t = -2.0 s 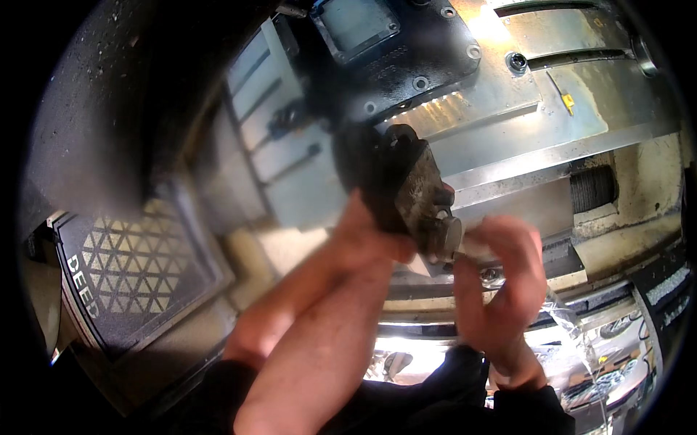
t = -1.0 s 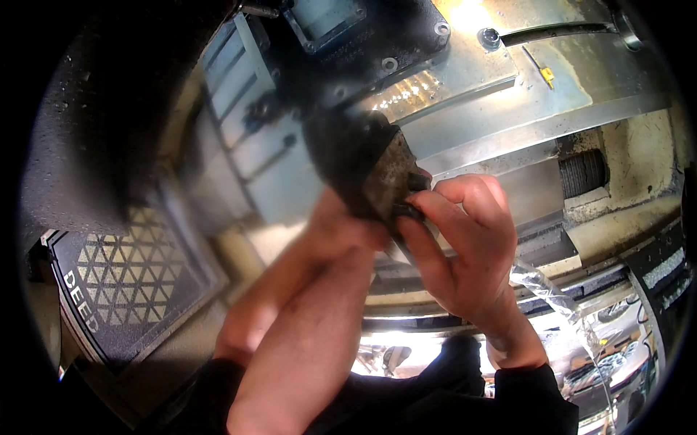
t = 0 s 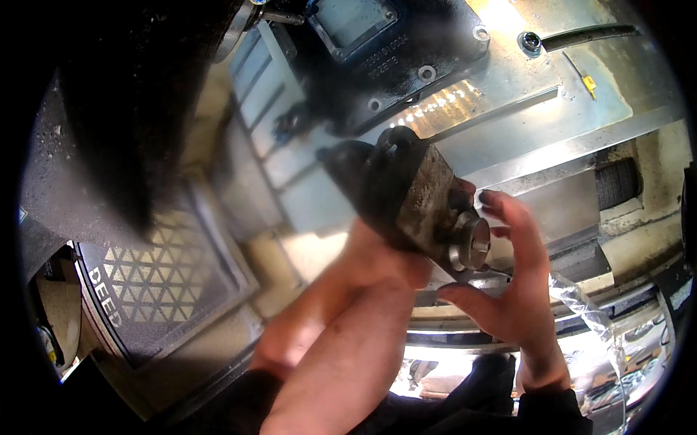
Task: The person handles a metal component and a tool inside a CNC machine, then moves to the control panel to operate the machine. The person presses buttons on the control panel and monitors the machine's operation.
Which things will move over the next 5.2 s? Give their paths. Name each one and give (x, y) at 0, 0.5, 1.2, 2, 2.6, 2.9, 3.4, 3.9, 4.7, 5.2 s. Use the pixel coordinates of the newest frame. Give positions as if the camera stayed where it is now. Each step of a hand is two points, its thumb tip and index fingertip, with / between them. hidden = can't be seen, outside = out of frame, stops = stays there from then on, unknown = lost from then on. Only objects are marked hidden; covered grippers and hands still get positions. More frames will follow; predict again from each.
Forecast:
black handwheel pendant controller: (430, 204) (456, 222) (472, 222) (484, 230) (484, 225) (479, 221) (429, 218) (434, 220) (438, 225) (438, 223)
left hand: (426, 277)/(447, 165) (269, 48)/(247, 47) outside (260, 7)/outside (264, 1)/outside (260, 8)/(260, 2) (325, 203)/(442, 161) (318, 226)/(451, 172) (366, 229)/(451, 177) (368, 231)/(451, 176)
right hand: (456, 275)/(489, 201) (453, 288)/(491, 224) (484, 273)/(502, 224) (504, 276)/(509, 229) (505, 274)/(509, 225) (498, 276)/(511, 221) (429, 310)/(468, 224) (451, 263)/(464, 241) (461, 286)/(490, 236) (463, 287)/(481, 238)

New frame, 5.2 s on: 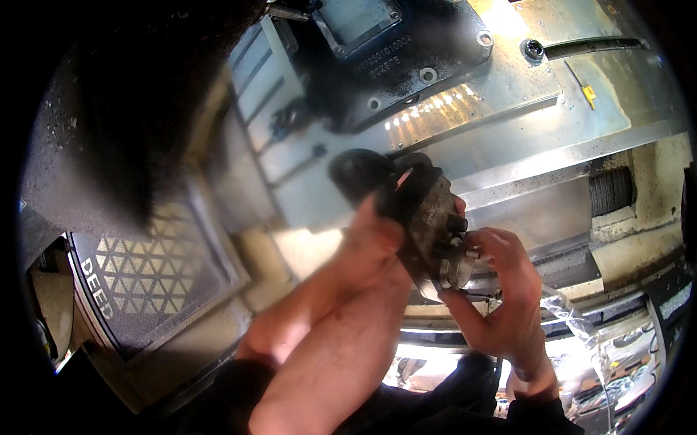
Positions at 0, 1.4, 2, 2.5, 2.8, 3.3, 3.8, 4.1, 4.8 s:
black handwheel pendant controller: (431, 226) (421, 217) (449, 232) (472, 249) (461, 239) (465, 235) (470, 235) (470, 236) (483, 228)
left hand: (363, 233)/(446, 179) (300, 238)/(433, 168) (259, 42)/(249, 38) outside outside outside outside outside outside
right hand: (454, 289)/(473, 242) (435, 287)/(486, 220) (450, 295)/(483, 229) (499, 283)/(495, 242) (489, 278)/(490, 235) (493, 274)/(494, 231) (496, 272)/(498, 231) (497, 273)/(499, 230) (513, 269)/(508, 228)

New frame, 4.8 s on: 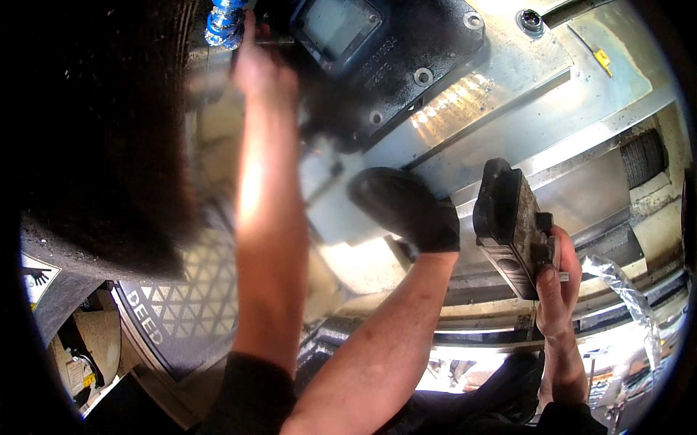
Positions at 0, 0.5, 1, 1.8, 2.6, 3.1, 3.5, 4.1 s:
right hand: (547, 274)/(542, 223) (549, 279)/(538, 224) (546, 283)/(537, 221) (541, 289)/(540, 223) (541, 291)/(537, 222) (540, 275)/(540, 226) (545, 288)/(539, 223) (540, 289)/(538, 224)

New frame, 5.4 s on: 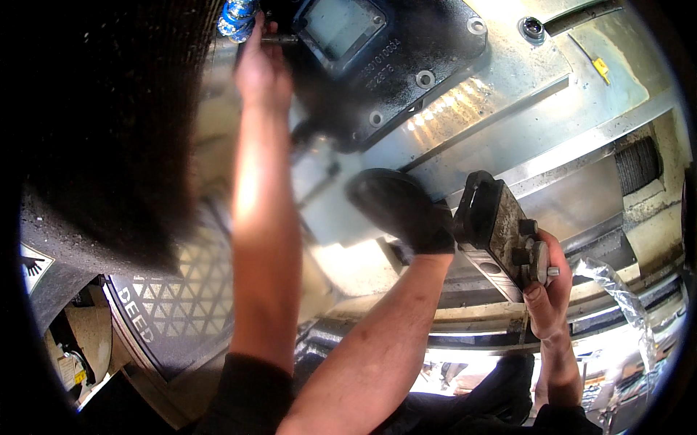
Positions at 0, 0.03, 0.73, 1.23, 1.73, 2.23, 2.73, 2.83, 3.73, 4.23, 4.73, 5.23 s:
black handwheel pendant controller: (499, 236) (499, 236) (501, 235) (502, 238) (500, 238) (500, 238) (502, 236) (502, 237) (503, 242) (503, 241) (503, 240) (512, 242)
right hand: (531, 290)/(532, 229) (531, 290)/(532, 228) (530, 292)/(535, 228) (529, 284)/(537, 232) (530, 292)/(535, 231) (532, 290)/(535, 230) (528, 290)/(536, 230) (530, 291)/(537, 230) (534, 299)/(538, 234) (537, 296)/(537, 233) (534, 295)/(538, 233) (538, 293)/(545, 238)

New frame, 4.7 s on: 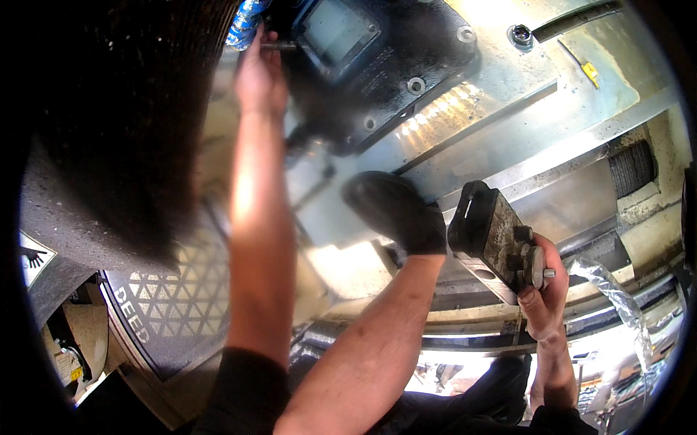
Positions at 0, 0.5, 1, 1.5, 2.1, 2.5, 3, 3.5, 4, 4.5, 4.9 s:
black handwheel pendant controller: (492, 241) (502, 243) (500, 241) (497, 242) (495, 243) (494, 242) (493, 242) (493, 243) (481, 266) (477, 262) (486, 251)
left hand: (253, 26)/(254, 26) (253, 18)/(256, 27) (255, 19)/(256, 25) (256, 21)/(253, 25) (256, 19)/(253, 24) (256, 25)/(255, 25) (257, 32)/(255, 28) (335, 80)/(316, 68) (485, 263)/(493, 249) (481, 232)/(488, 217) (249, 66)/(250, 64)
right hand: (523, 294)/(527, 234) (527, 293)/(535, 239) (528, 296)/(533, 237) (526, 295)/(532, 236) (525, 294)/(530, 236) (525, 294)/(529, 235) (523, 295)/(530, 236) (486, 305)/(523, 236) (476, 307)/(510, 245) (479, 301)/(512, 242) (487, 297)/(521, 241)

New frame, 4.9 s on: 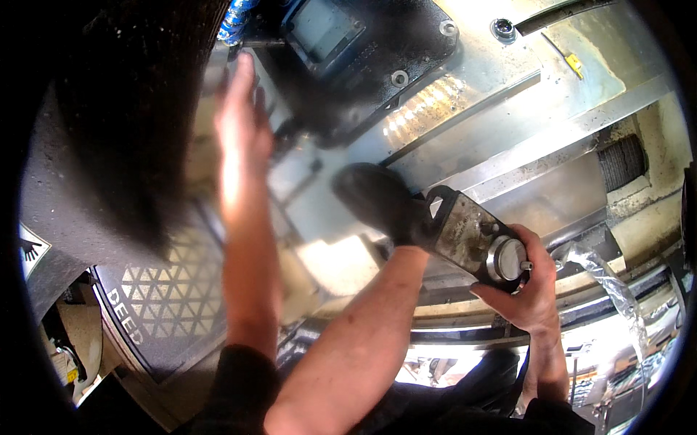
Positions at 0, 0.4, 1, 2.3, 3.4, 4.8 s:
black handwheel pendant controller: (475, 239) (476, 238) (471, 239) (468, 242) (591, 424) hidden
left hand: (242, 59)/(243, 58) (243, 29)/(241, 24) (249, 22)/(243, 21) (249, 27)/(242, 23) (211, 249)/(197, 194) unknown
right hand: (477, 285)/(509, 228) (479, 288)/(512, 229) (482, 281)/(506, 229) (488, 284)/(504, 232) outside/(590, 419) unknown

